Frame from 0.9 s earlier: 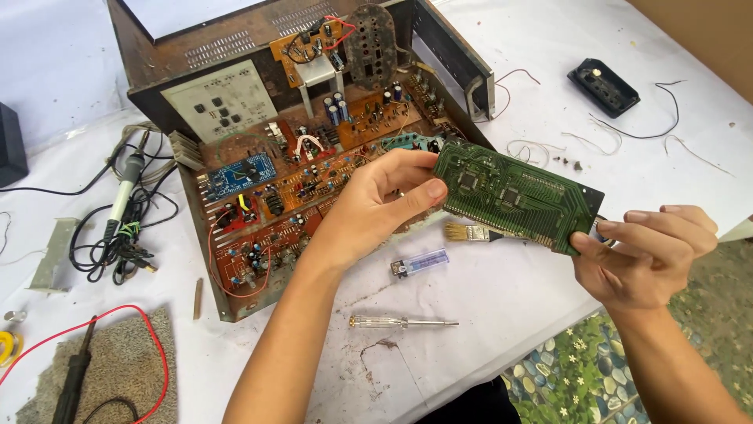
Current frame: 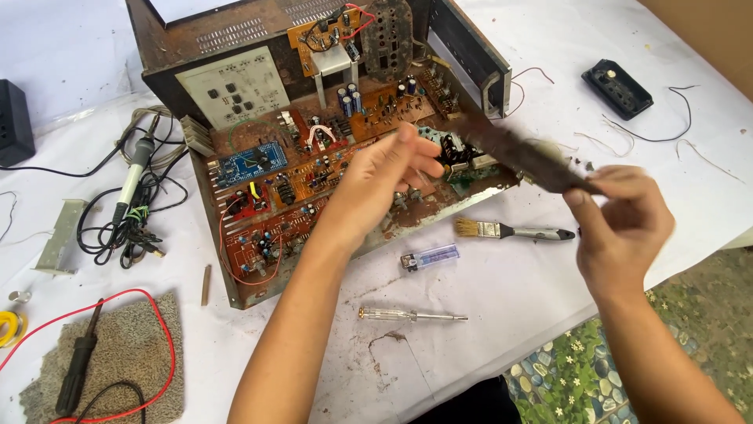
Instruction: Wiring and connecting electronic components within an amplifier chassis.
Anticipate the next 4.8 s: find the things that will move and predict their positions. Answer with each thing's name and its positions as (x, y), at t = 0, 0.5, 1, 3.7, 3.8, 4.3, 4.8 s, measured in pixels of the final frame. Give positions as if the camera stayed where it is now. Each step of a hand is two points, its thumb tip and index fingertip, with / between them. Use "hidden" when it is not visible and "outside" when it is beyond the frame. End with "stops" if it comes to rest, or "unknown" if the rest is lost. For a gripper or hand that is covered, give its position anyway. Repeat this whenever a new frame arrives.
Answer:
green and brown circuit board: (529, 157) (535, 108) (560, 70) hidden hidden hidden hidden
left hand: (406, 129)/(440, 154) (222, 77)/(305, 73) outside (398, 157)/(399, 151) (397, 154)/(389, 172) (389, 148)/(389, 176) (388, 168)/(364, 99)
right hand: (574, 192)/(597, 197) (578, 162)/(591, 175) (589, 124)/(604, 110) outside/(670, 18) (729, 13)/(700, 57) (641, 143)/(648, 130) (625, 157)/(624, 157)

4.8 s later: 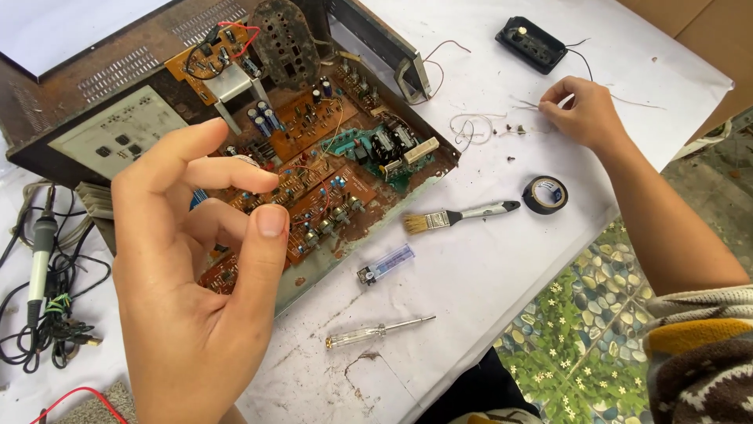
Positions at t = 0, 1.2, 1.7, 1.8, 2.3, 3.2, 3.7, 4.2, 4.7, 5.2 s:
short black wire: (585, 94) (574, 138) (423, 263) (425, 267) (416, 240) (577, 90) (544, 110) stops
thin orange-brown wire: (635, 102) (635, 102) (635, 102) (635, 102) (635, 102) (635, 102) (621, 102) (564, 100) (430, 95) (406, 100)
left hand: (268, 207)/(215, 140) (411, 207)/(400, 133) (283, 152)/(321, 196) (287, 147)/(309, 197) (292, 160)/(308, 234) (307, 194)/(283, 135) (295, 196)/(281, 146) (291, 197)/(276, 146) (353, 195)/(354, 170) (356, 187)/(362, 176)
right hand: (547, 106)/(547, 105) (568, 135)/(573, 139) (525, 228)/(491, 238) (538, 212)/(504, 240) (498, 196)/(498, 200) (645, 48)/(633, 56) (627, 103)/(628, 103) (625, 72)/(628, 72) (426, 125)/(423, 125) (409, 132)/(404, 132)

